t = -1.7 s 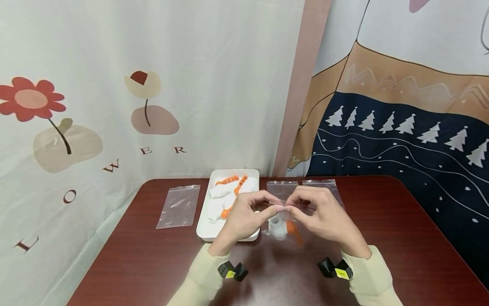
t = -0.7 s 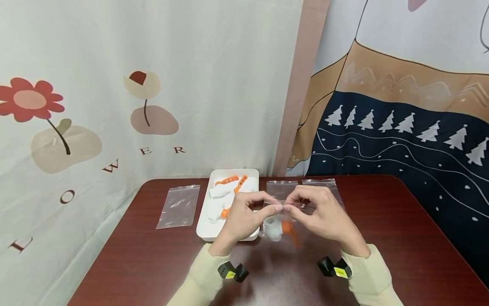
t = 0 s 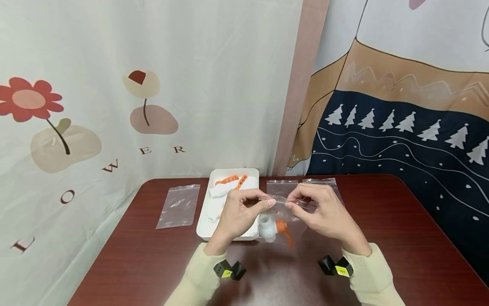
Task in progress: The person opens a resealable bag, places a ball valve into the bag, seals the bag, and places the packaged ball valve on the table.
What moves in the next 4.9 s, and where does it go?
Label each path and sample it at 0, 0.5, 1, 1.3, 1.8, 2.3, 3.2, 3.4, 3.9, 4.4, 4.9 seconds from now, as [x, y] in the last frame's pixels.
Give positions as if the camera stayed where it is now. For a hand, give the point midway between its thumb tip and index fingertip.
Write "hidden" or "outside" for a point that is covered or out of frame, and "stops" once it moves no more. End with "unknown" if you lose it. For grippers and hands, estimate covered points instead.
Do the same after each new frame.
left hand: [268, 203] [266, 201] [264, 199] [259, 196] [256, 194] [257, 195] [275, 206] [276, 206] [276, 207] [272, 203] [264, 197]
right hand: [282, 207] [283, 206] [284, 205] [288, 204] [292, 202] [294, 204] [278, 210] [277, 210] [277, 210] [280, 209] [286, 207]

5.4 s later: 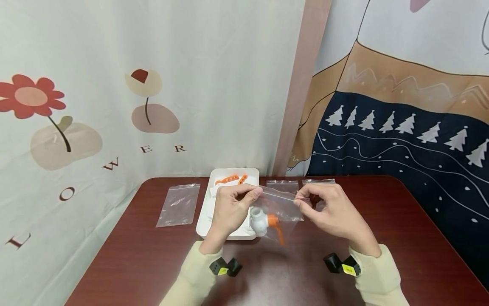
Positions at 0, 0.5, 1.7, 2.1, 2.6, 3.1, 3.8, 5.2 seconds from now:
clear zip bag containing a ball valve: [274, 216] [273, 213] [272, 213] [274, 213] [294, 208] [332, 203] [376, 210] [405, 232]
left hand: [257, 192] [252, 190] [249, 184] [250, 188] [250, 199] [239, 224] [232, 238] [231, 238]
right hand: [291, 205] [295, 206] [263, 210] [268, 207] [289, 199] [327, 191] [368, 199] [397, 224]

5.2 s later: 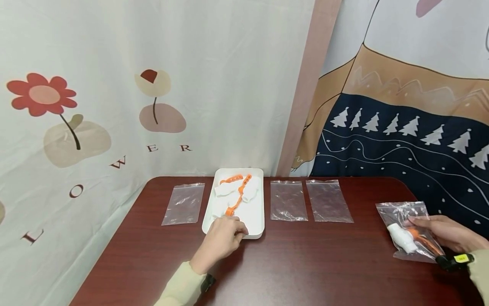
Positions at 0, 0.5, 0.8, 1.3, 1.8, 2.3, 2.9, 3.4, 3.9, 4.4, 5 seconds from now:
clear resealable plastic bag: [329, 201] [329, 201] [329, 201] [329, 201] [329, 201] [329, 201] [327, 201] [330, 208] [332, 216] stops

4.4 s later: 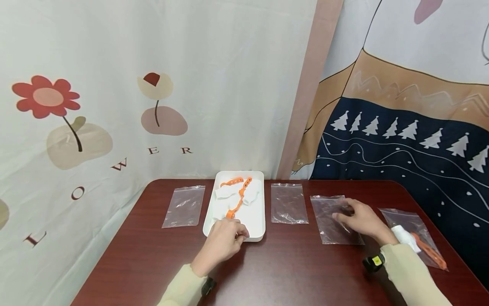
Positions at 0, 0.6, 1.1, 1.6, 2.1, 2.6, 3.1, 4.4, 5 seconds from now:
clear resealable plastic bag: [335, 219] [334, 219] [334, 220] [336, 220] [337, 222] [340, 219] [333, 214] [291, 223] [285, 234]
left hand: [238, 239] [238, 239] [238, 239] [238, 239] [238, 239] [239, 239] [239, 239] [266, 202] [270, 218]
right hand: [330, 210] [338, 201] [336, 204] [336, 204] [341, 202] [346, 198] [343, 193] [289, 204] [277, 214]

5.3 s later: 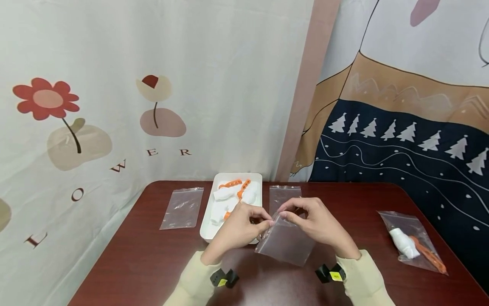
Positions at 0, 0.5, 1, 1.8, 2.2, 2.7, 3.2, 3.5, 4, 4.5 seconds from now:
clear resealable plastic bag: [286, 239] [279, 227] [275, 227] [276, 227] [276, 228] [276, 227] [276, 224] [277, 227] [278, 227] [290, 221]
left hand: [266, 226] [266, 224] [272, 225] [269, 223] [268, 223] [266, 225] [248, 226] [243, 231] [249, 224] [239, 204]
right hand: [274, 216] [278, 207] [264, 229] [270, 226] [272, 226] [273, 225] [285, 221] [289, 226] [285, 217] [293, 207]

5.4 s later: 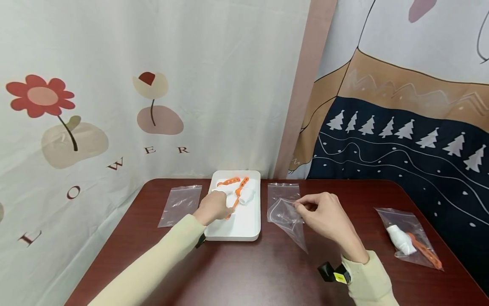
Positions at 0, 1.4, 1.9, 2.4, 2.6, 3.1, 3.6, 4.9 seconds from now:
clear resealable plastic bag: [290, 221] [289, 222] [287, 222] [287, 222] [286, 223] [284, 226] [284, 229] [291, 234]
white ball valve with orange handle: [225, 212] [228, 201] [236, 192] [247, 188] [250, 187] [260, 193] [271, 202] [279, 211]
left hand: [222, 211] [222, 202] [230, 190] [242, 184] [246, 184] [257, 190] [270, 200] [278, 209]
right hand: [290, 206] [289, 207] [289, 207] [288, 208] [286, 209] [283, 210] stops

